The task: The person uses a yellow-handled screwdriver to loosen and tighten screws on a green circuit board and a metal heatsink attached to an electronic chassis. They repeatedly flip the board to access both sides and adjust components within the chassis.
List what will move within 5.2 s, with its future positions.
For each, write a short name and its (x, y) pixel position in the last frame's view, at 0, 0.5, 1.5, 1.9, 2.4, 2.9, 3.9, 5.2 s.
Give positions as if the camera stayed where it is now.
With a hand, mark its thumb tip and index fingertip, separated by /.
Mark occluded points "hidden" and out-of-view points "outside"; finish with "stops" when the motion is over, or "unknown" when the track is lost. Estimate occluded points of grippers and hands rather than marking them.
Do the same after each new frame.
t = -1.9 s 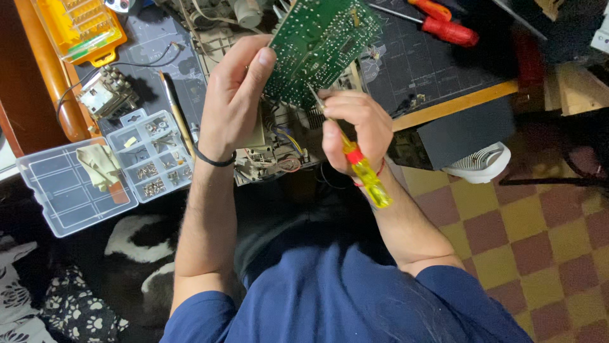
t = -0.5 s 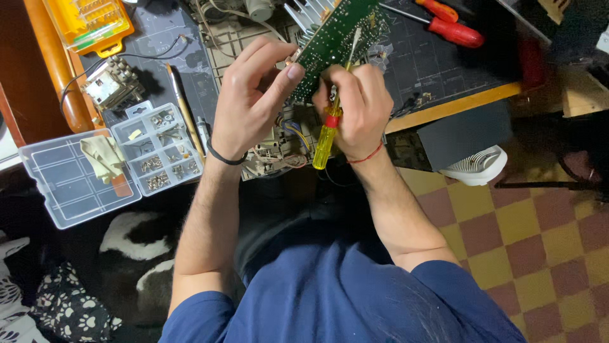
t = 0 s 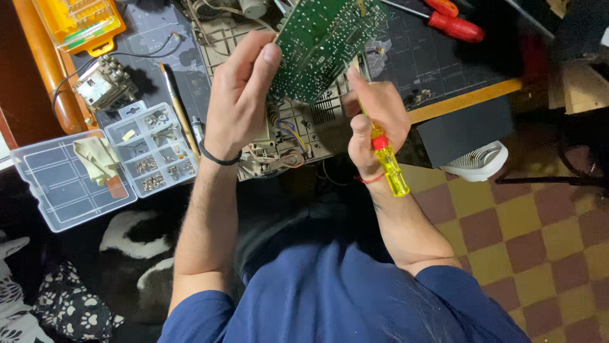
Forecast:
yellow-handled screwdriver: (377, 136) (350, 128) (343, 129) (349, 128) (342, 130) (348, 135) (345, 128) (349, 127)
right hand: (356, 126)/(351, 79) (328, 102)/(333, 95) (324, 102)/(326, 96) (333, 100)/(338, 95) (327, 104)/(331, 99) (331, 106)/(336, 102) (327, 99)/(334, 95) (331, 102)/(336, 97)

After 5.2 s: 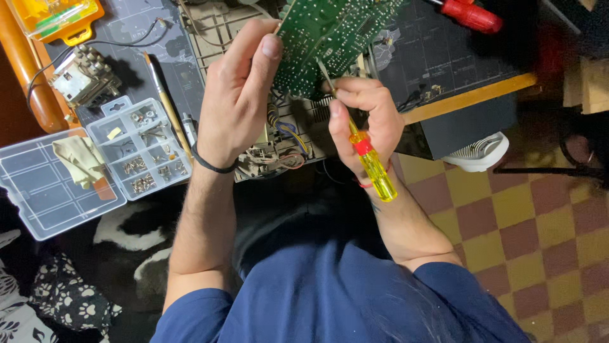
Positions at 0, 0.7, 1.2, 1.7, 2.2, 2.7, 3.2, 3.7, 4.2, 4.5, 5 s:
yellow-handled screwdriver: (355, 131) (343, 138) (339, 134) (337, 137) (375, 118) (357, 133) (375, 128) (365, 128) (373, 130) (361, 131) (363, 132)
left hand: (273, 43)/(289, 46) (267, 47)/(286, 51) (262, 45)/(282, 52) (260, 45)/(277, 58) (261, 47)/(279, 53) (266, 48)/(278, 60) (267, 47)/(282, 52) stops
right hand: (336, 104)/(341, 98) (322, 105)/(328, 104) (320, 100)/(327, 99) (311, 98)/(325, 108) (329, 89)/(336, 90) (333, 95)/(338, 96) (340, 96)/(351, 82) (339, 90)/(347, 101) (350, 95)/(359, 104) (334, 95)/(341, 99) (339, 95)/(345, 93)

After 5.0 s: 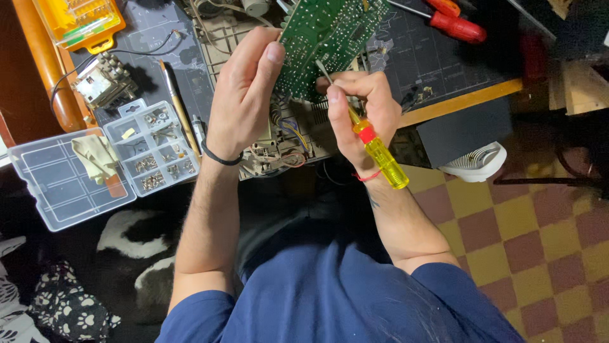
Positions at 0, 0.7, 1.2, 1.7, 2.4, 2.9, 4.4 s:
yellow-handled screwdriver: (360, 125) (351, 133) (361, 128) (381, 128) (386, 140) (349, 130) (353, 122)
green circuit board with metal heatsink: (327, 43) (327, 40) (328, 38) (329, 38) (319, 37) (317, 28) (319, 27)
left hand: (276, 47)/(288, 56) (275, 47)/(289, 46) (274, 44)/(291, 47) (274, 44)/(289, 46) (263, 35)/(282, 43) (260, 34)/(270, 25) (268, 36)/(275, 33)
right hand: (337, 91)/(343, 90) (329, 101)/(334, 107) (342, 93)/(351, 106) (352, 90)/(356, 98) (368, 107)/(383, 99) (330, 112)/(341, 106) (337, 96)/(337, 88)

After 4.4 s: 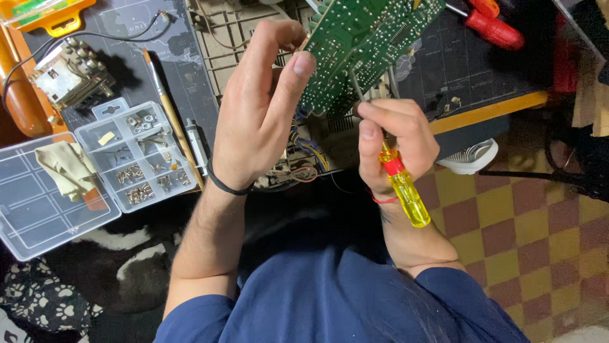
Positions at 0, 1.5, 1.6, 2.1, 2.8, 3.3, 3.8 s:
yellow-handled screwdriver: (386, 152) (374, 109) (373, 109) (370, 100) (405, 116) (392, 141) (361, 121)
left hand: (302, 56)/(305, 44) (309, 58)/(310, 49) (309, 61)/(313, 49) (314, 62)/(316, 51) (312, 60)/(314, 53) stops
right hand: (372, 123)/(368, 109) (351, 77)/(358, 72) (352, 77)/(358, 73) (359, 76)/(361, 74) (380, 85)/(381, 76) (369, 102)/(369, 94) (350, 84)/(354, 77)

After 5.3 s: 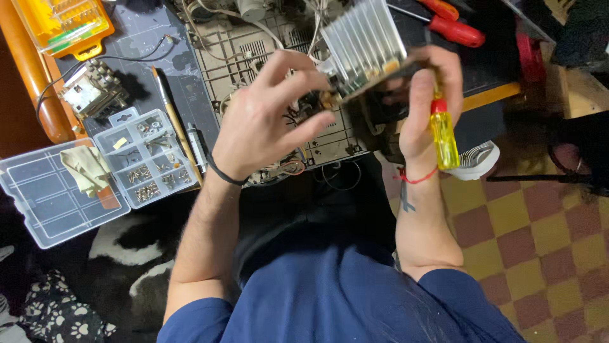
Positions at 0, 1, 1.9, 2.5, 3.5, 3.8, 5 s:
yellow-handled screwdriver: (437, 97) (422, 141) (395, 145) (390, 141) (366, 154) (367, 158) (367, 163)
green circuit board with metal heatsink: (369, 76) (346, 113) (341, 115) (339, 109) (336, 118) stops
left hand: (333, 113)/(324, 81) (329, 93)/(329, 94) (333, 101)/(327, 106) (326, 122)/(314, 110) (326, 111)/(317, 104) (330, 114)/(322, 101) (329, 101)/(309, 110)
right hand: (429, 72)/(420, 56) (378, 141)/(391, 93) (363, 140)/(382, 112) (366, 133)/(379, 114) (343, 142)/(349, 123) (348, 138)/(349, 130) (360, 143)/(350, 141)

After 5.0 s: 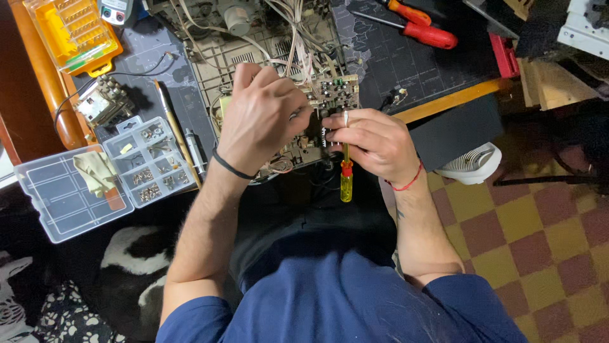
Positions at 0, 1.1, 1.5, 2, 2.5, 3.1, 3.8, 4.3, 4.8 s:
left hand: (310, 103)/(293, 112) (308, 104)/(294, 112) (305, 102)/(296, 114) (304, 99)/(298, 111) (303, 101)/(295, 110) (303, 102)/(294, 110) (304, 103)/(291, 110) (307, 102)/(295, 107) (295, 94)/(293, 104)

